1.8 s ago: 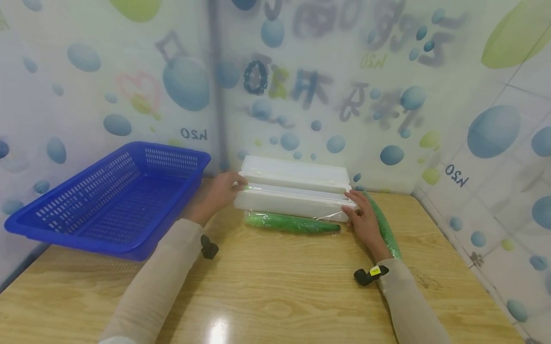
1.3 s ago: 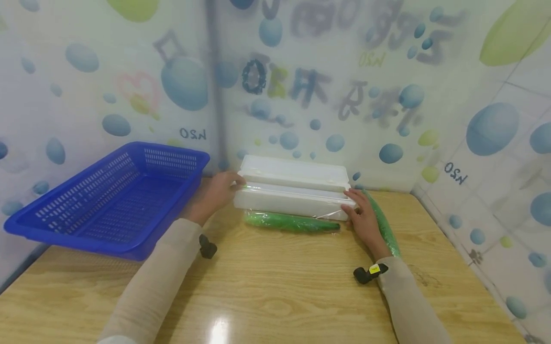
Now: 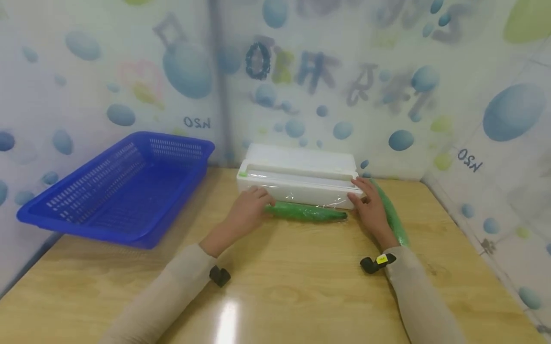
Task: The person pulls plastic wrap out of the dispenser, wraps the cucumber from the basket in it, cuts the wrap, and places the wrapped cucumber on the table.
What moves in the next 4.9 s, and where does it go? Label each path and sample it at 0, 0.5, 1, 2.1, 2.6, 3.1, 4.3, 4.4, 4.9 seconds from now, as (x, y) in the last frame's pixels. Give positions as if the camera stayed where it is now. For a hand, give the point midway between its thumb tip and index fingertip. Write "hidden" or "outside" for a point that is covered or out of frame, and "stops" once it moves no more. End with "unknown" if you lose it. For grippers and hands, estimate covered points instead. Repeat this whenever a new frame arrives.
green cucumber in plastic wrap: (301, 212) (300, 212) (301, 213) (298, 233) (294, 242) stops
left hand: (266, 210) (257, 210) (260, 210) (251, 228) (248, 236) (247, 239) (246, 238) stops
right hand: (346, 190) (346, 188) (350, 186) (325, 238) (327, 250) stops

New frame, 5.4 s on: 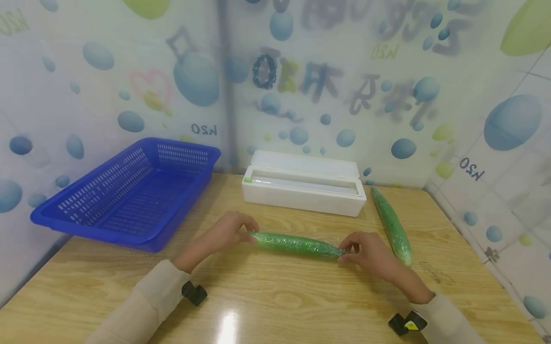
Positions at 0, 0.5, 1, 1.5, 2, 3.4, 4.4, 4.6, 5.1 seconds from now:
green cucumber in plastic wrap: (298, 245) (296, 243) (297, 245) (300, 246) (298, 246) (299, 248) (299, 245) (299, 240) (297, 229)
left hand: (253, 237) (251, 238) (251, 236) (250, 237) (250, 239) (252, 241) (252, 236) (252, 229) (252, 218)
right hand: (335, 256) (334, 254) (334, 249) (334, 254) (334, 253) (332, 251) (332, 253) (331, 248) (332, 234)

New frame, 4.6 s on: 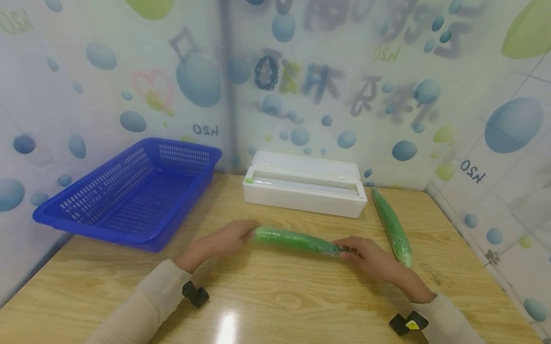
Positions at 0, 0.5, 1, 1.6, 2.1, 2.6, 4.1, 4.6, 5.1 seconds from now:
green cucumber in plastic wrap: (300, 241) (297, 230) (295, 228) (294, 231) (294, 229) (295, 227) (293, 228) stops
left hand: (253, 230) (253, 218) (249, 214) (244, 214) (239, 217) (243, 212) (240, 213) (237, 213) (239, 208)
right hand: (332, 249) (332, 235) (327, 228) (327, 234) (330, 231) (337, 236) (330, 240) (328, 233) (329, 235)

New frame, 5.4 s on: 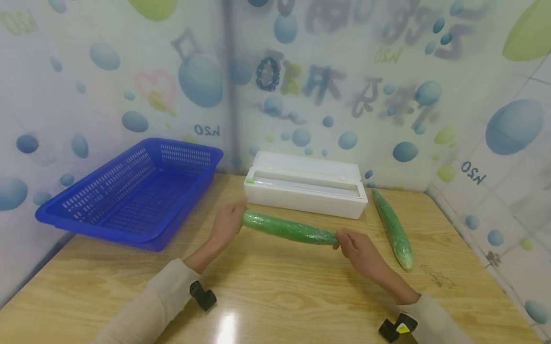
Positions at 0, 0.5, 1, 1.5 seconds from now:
left hand: (240, 208) (236, 209) (241, 210) (249, 218)

